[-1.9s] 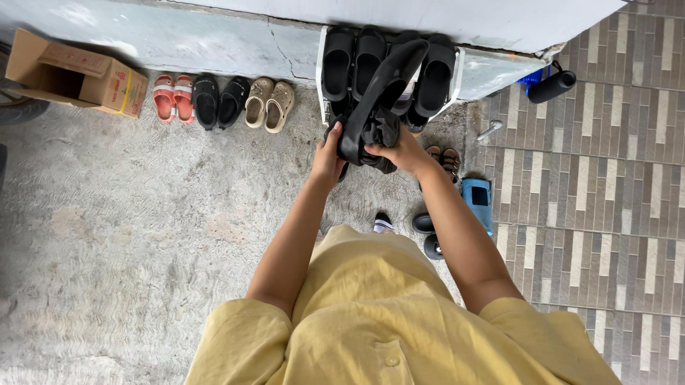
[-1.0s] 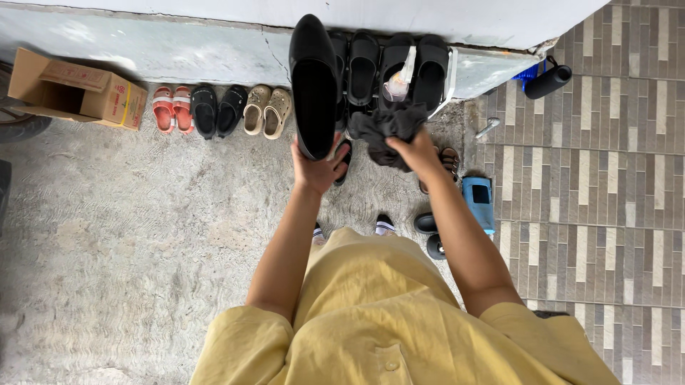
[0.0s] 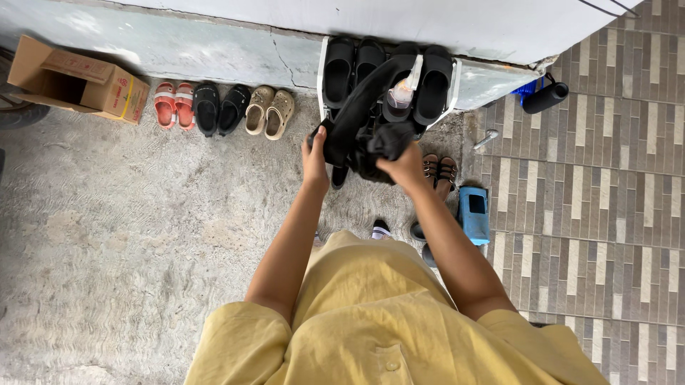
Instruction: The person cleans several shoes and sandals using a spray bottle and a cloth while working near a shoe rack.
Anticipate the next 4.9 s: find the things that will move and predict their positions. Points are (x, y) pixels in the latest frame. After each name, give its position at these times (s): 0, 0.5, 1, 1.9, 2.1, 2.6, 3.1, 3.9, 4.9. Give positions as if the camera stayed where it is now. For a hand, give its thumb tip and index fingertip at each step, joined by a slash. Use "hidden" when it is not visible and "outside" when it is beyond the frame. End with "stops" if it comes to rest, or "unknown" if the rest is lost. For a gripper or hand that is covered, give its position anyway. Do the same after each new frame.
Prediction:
black flat shoe: (362, 105) (385, 115) (382, 113) (366, 149) (369, 147) (379, 128) (355, 127) (316, 119) (326, 117)
dark gray cloth: (383, 148) (359, 132) (358, 141) (408, 118) (416, 121) (400, 138) (401, 126) (392, 138) (382, 157)
left hand: (320, 130)/(320, 128) (347, 141)/(342, 140) (336, 138)/(338, 139) (337, 159)/(340, 156) (335, 160)/(341, 161) (339, 153)/(361, 164) (348, 167)/(346, 165) (345, 148)/(343, 148) (327, 158)/(323, 145)
right hand: (375, 166)/(386, 132) (348, 156)/(371, 124) (354, 156)/(372, 128) (394, 129)/(423, 124) (408, 120)/(433, 122) (384, 139)/(386, 132) (382, 136)/(390, 142) (386, 145)/(384, 147) (375, 173)/(387, 158)

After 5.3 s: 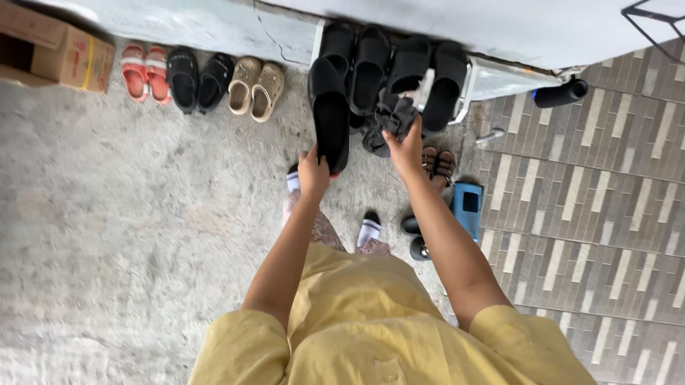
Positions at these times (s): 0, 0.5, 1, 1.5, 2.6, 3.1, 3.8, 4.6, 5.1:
black flat shoe: (330, 115) (328, 113) (339, 148) (377, 189) (389, 182) stops
black flat shoe: (339, 137) (339, 137) (339, 137) (339, 137) (339, 137) (335, 157) (353, 168) (380, 176) (380, 177)
dark gray cloth: (390, 120) (364, 83) stops
black clog with eye charms: (412, 225) (412, 225) (412, 225) (412, 225) (412, 225) (412, 225) (412, 225) (412, 225) (430, 237)
left hand: (320, 161)/(315, 146) (298, 128)/(299, 119) (324, 165)/(319, 157) (362, 207)/(359, 198) (379, 194)/(383, 183) (334, 165)/(336, 159) (344, 180)/(345, 172) (378, 185)/(375, 175) (415, 234)/(420, 228)
right hand: (384, 130)/(404, 108) (335, 115)/(344, 113) (336, 161)/(348, 157) (383, 205)/(388, 196) (394, 191)/(399, 186) (350, 173)/(353, 165) (361, 177)/(364, 170) (389, 189)/(395, 184) (427, 245)/(440, 245)

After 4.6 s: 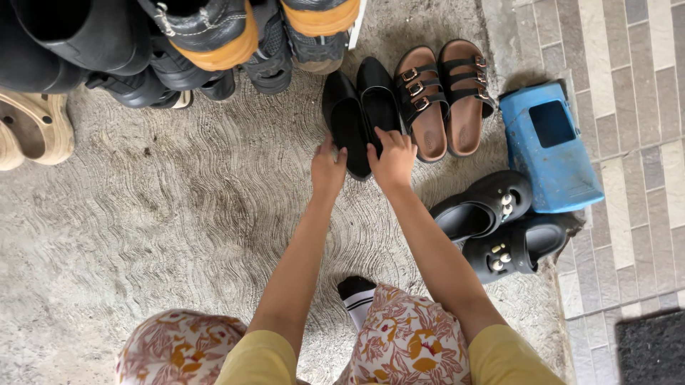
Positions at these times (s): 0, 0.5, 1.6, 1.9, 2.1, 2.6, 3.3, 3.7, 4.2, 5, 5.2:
black clog with eye charms: (482, 207) (506, 203) (500, 196) (478, 198) (492, 194) (433, 142) (239, 173) (218, 180) (172, 206) outside hidden
black clog with eye charms: (516, 248) (516, 248) (576, 256) (545, 228) (553, 231) (514, 168) (297, 163) (263, 148) (269, 154) stops
left hand: (345, 151)/(330, 133) (472, 201)/(476, 185) (495, 202)/(485, 202) (475, 204)/(468, 205) (489, 203)/(483, 196) (435, 163)/(423, 149) (245, 177)/(247, 177) (222, 181)/(228, 186) (163, 222)/(185, 219) outside unknown
right hand: (371, 146)/(377, 129) (507, 211)/(536, 199) (562, 256)/(572, 258) (498, 237)/(520, 215) (513, 223)/(530, 214) (468, 169)/(498, 146) (298, 176)/(289, 139) (268, 186)/(255, 152) (272, 188)/(273, 163) unknown

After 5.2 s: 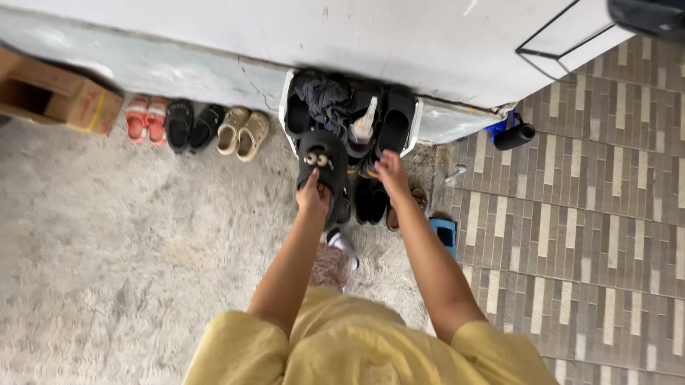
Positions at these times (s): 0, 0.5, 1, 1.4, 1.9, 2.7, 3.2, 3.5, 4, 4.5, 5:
black clog with eye charms: (321, 171) (316, 147) (289, 154) (251, 177) (219, 184) (183, 180) (193, 179) (191, 196) (199, 211) (192, 200) (197, 186)
clear spray bottle: (363, 124) (360, 116) (345, 133) (309, 183) (258, 213) (222, 219) (249, 200) (244, 206) (226, 229) (233, 225) (226, 224)
left hand: (317, 171)/(315, 175) (309, 157)/(310, 157) (285, 161)/(288, 165) (273, 183)/(268, 184) (220, 199)/(223, 197) (182, 196)/(192, 188) (196, 210)/(177, 213) (201, 219)/(179, 205) (195, 224)/(178, 227) (188, 216)/(172, 219) (191, 206)/(192, 208)
right hand: (377, 165)/(383, 154) (356, 133)/(378, 108) (345, 118)/(351, 111) (287, 174)/(288, 167) (234, 206)/(239, 194) (203, 210)/(209, 174) (238, 196)/(249, 175) (237, 205)/(239, 178) (215, 220)/(224, 207) (225, 215)/(236, 202) (221, 209)/(229, 201)

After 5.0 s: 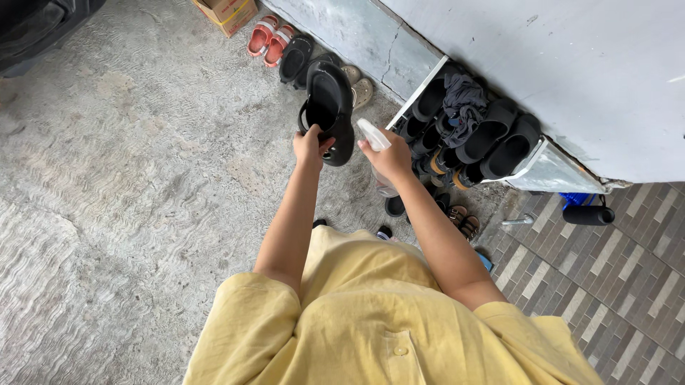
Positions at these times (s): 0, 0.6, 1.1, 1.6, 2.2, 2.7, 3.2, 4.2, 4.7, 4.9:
dark gray cloth: (463, 104) (463, 104) (463, 104) (463, 104) (463, 104) (463, 104) (467, 64) (424, 94) (449, 100) (447, 94)
black clog with eye charms: (330, 112) (340, 115) (353, 114) (391, 114) (400, 112) (390, 105) (387, 102) (378, 98) (392, 100) (392, 96)
clear spray bottle: (380, 156) (380, 156) (404, 141) (478, 112) (480, 94) (498, 93) stops
left hand: (318, 128)/(313, 129) (330, 131)/(333, 134) (347, 130)/(353, 133) (386, 128)/(389, 131) (397, 125)/(388, 128) (390, 120)/(378, 122) (383, 118)/(371, 115) (373, 127)/(338, 110) (353, 114)/(337, 103) (357, 111)/(339, 103)
right hand: (361, 142)/(368, 138) (362, 137)/(369, 128) (392, 134)/(402, 128) (468, 119)/(475, 125) (455, 125)/(478, 110) (436, 108)/(444, 92) (443, 89)/(465, 85) (412, 88)/(441, 76) (438, 90)/(464, 85) (437, 86)/(461, 77)

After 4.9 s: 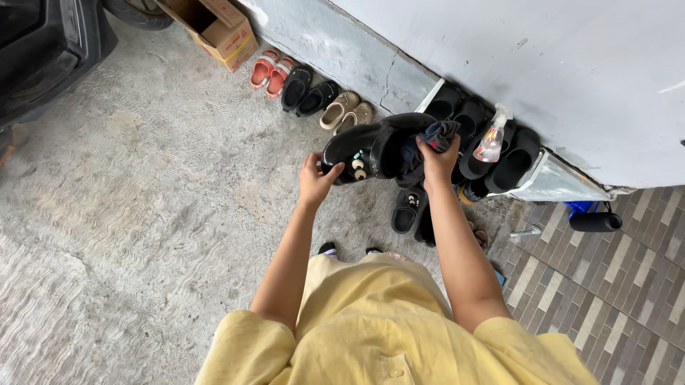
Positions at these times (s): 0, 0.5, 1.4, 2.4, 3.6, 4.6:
dark gray cloth: (430, 143) (431, 126) (383, 154) (391, 150) (392, 138) (376, 143)
black clog with eye charms: (377, 148) (351, 144) (368, 167) (372, 166) (370, 150) (382, 145)
left hand: (343, 164)/(326, 155) (335, 167)/(312, 165) (363, 176)/(343, 163) (366, 175)/(346, 162) (361, 169)/(338, 163) (362, 166)/(340, 161)
right hand: (419, 137)/(442, 127) (427, 113)/(450, 105) (378, 137)/(383, 134) (395, 135)/(399, 132) (401, 124)/(406, 124) (376, 166)/(376, 159)

